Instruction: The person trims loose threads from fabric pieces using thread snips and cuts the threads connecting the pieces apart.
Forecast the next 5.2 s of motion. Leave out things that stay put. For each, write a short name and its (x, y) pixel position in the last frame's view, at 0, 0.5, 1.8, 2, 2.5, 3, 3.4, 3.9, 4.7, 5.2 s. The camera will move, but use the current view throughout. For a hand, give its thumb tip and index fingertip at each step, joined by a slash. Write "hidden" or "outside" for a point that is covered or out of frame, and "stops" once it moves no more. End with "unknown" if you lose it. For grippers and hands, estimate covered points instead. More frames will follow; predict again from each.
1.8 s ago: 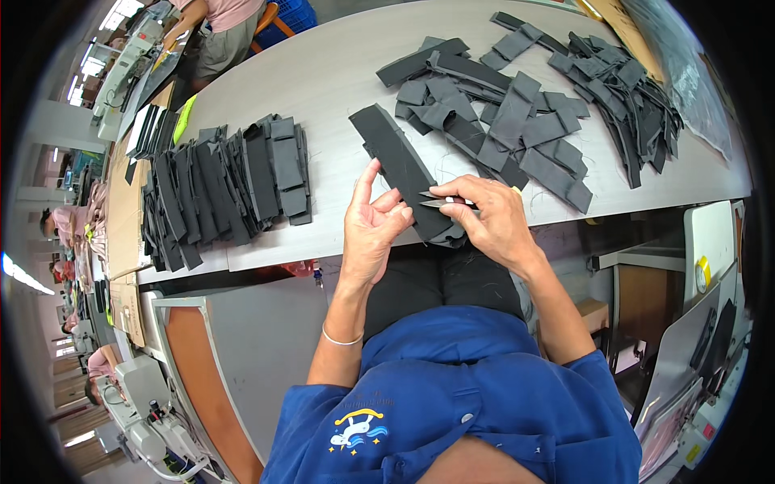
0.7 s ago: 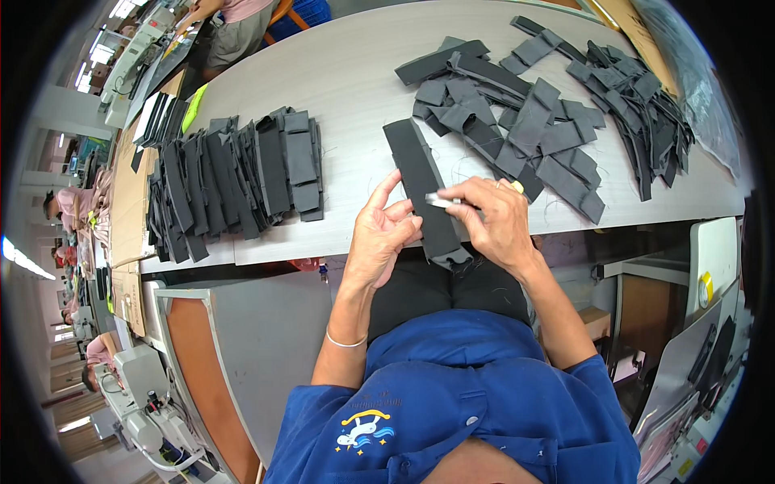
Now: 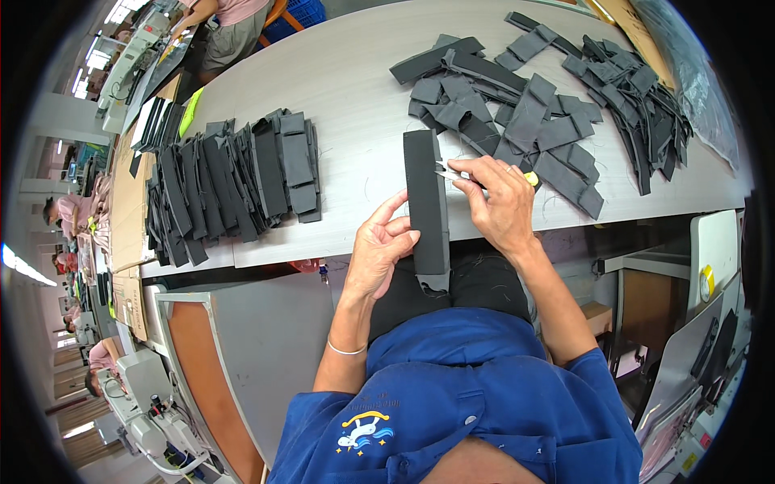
dark gray fabric strip: (426, 209) (422, 211) (427, 210) (426, 212) (429, 200) (447, 194) (437, 188) (393, 177) (391, 177) (423, 142)
thread snips with neon yellow ribbon: (463, 177) (467, 172) (448, 176) (443, 174) (457, 183) (462, 175) (447, 162) (419, 184) (427, 200) (469, 163)
left hand: (418, 235)/(409, 192) (408, 236)/(403, 194) (417, 236)/(413, 194) (417, 235)/(411, 195) (424, 222)/(414, 188) (434, 241)/(430, 188) (432, 235)/(423, 178) (408, 217)/(385, 177) (404, 222)/(370, 175) (368, 200)/(358, 170)
right hand: (459, 181)/(457, 168) (468, 179)/(463, 169) (442, 184)/(440, 170) (441, 180)/(440, 172) (442, 191)/(443, 160) (442, 187)/(439, 158) (433, 171)/(429, 150) (412, 195)/(401, 178) (415, 215)/(412, 194) (452, 178)/(447, 155)

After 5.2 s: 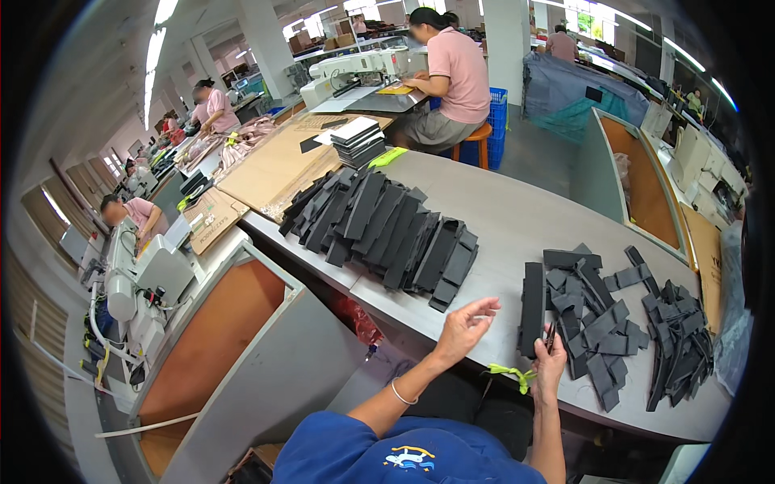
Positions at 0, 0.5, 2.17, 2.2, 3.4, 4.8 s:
dark gray fabric strip: (533, 309) (537, 313) (539, 313) (538, 312) (539, 311) (513, 329)
thread snips with neon yellow ribbon: (551, 338) (553, 346) (552, 347) (552, 347) (552, 344) (527, 363)
left hand: (489, 321)/(496, 299) outside outside outside (504, 351)/(508, 345) (504, 356)/(505, 350)
right hand: (535, 341)/(541, 326) (546, 339)/(546, 332) (544, 342)/(541, 337) (545, 342)/(542, 337) (542, 338)/(543, 331) (514, 364)/(515, 358)

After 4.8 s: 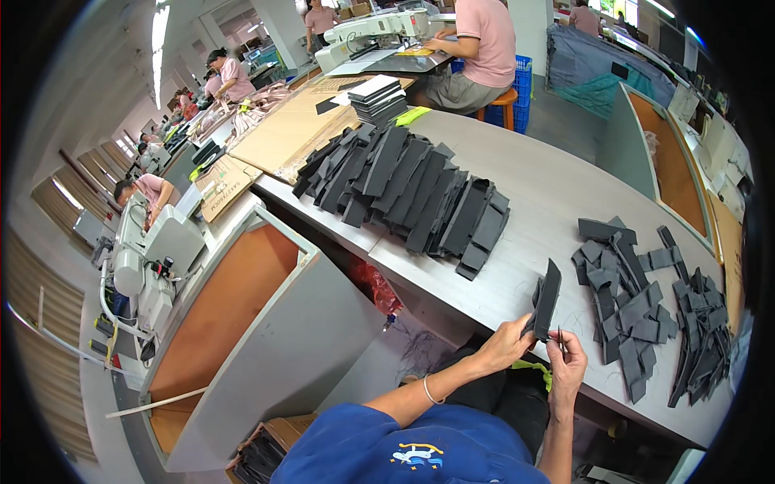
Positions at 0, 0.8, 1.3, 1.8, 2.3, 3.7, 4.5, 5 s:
dark gray fabric strip: (546, 302) (525, 287) (528, 284) (544, 301) (553, 329) (534, 338) (541, 331) (547, 333)
thread snips with neon yellow ribbon: (561, 342) (557, 351) (528, 345) (542, 348) (596, 317) (560, 346) stops
left hand: (535, 333)/(537, 326) (516, 318)/(524, 320) (513, 318)/(523, 311) (526, 334)/(536, 328) (519, 351)/(530, 343) (522, 345)/(538, 330) stops
right hand: (547, 343)/(548, 336) (541, 353)/(553, 335) (523, 350)/(529, 336) (536, 345)/(544, 331) (584, 316)/(577, 328) (554, 348)/(558, 339) (552, 341)/(556, 333) (553, 344)/(553, 334)

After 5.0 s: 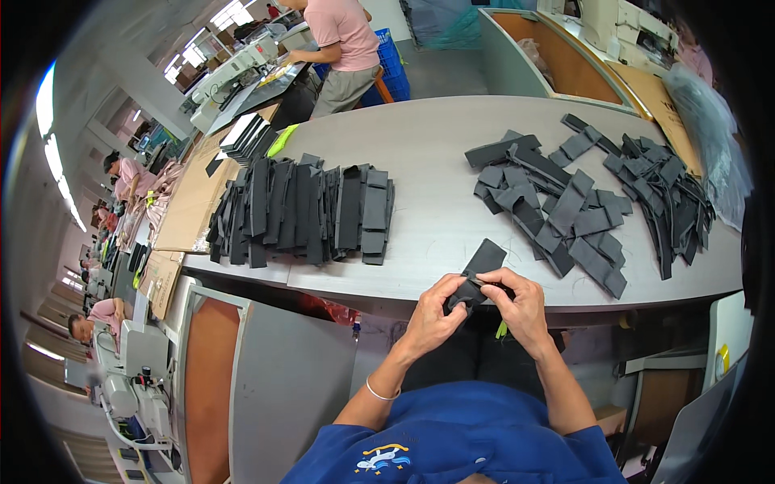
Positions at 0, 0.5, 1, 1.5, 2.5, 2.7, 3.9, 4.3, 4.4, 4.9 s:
dark gray fabric strip: (475, 281) (474, 285) (454, 278) (448, 251) (452, 239) (452, 234) (456, 206) (452, 205) (452, 207) (440, 211)
thread snips with neon yellow ribbon: (492, 286) (492, 289) (483, 288) (481, 282) (479, 271) (479, 267) (479, 235) (472, 240) (472, 243) (458, 244)
left hand: (460, 306)/(467, 284) (461, 311)/(468, 290) (451, 302)/(458, 295) (455, 298)/(451, 289) (455, 299)/(456, 288) (454, 297)/(457, 283) (462, 251)/(454, 232) (461, 253)/(446, 234) (459, 254)/(445, 235) (451, 256)/(441, 237)
right hand: (485, 289)/(481, 279) (484, 291)/(481, 280) (472, 293)/(472, 282) (465, 280)/(466, 279) (466, 275)/(464, 274) (465, 271)/(464, 271) (467, 239)/(467, 239) (460, 240)/(462, 238) (460, 240)/(462, 238) (449, 242)/(449, 239)

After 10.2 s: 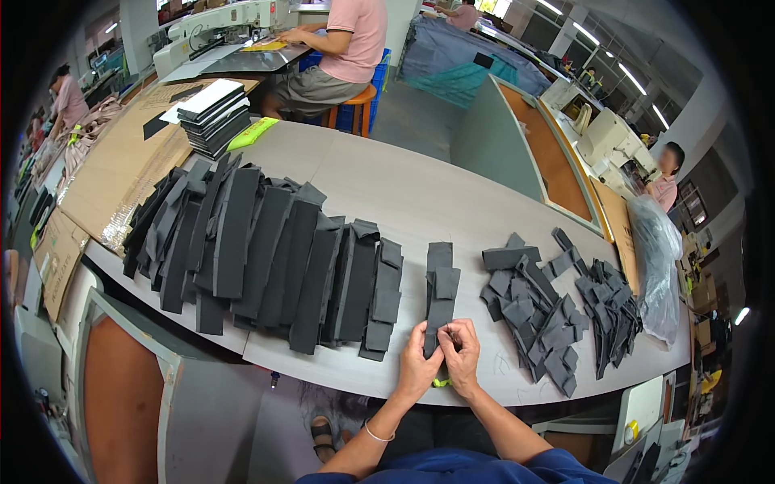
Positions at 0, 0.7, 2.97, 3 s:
thread snips with neon yellow ribbon: (454, 340) (456, 339) (460, 323) (462, 319)
left hand: (443, 342)/(431, 323) (442, 343)/(431, 323) (435, 337)/(416, 311) (435, 337)/(418, 312)
right hand: (439, 335)/(442, 332) (440, 334)/(444, 332) (448, 328)/(461, 303) (451, 327)/(465, 300)

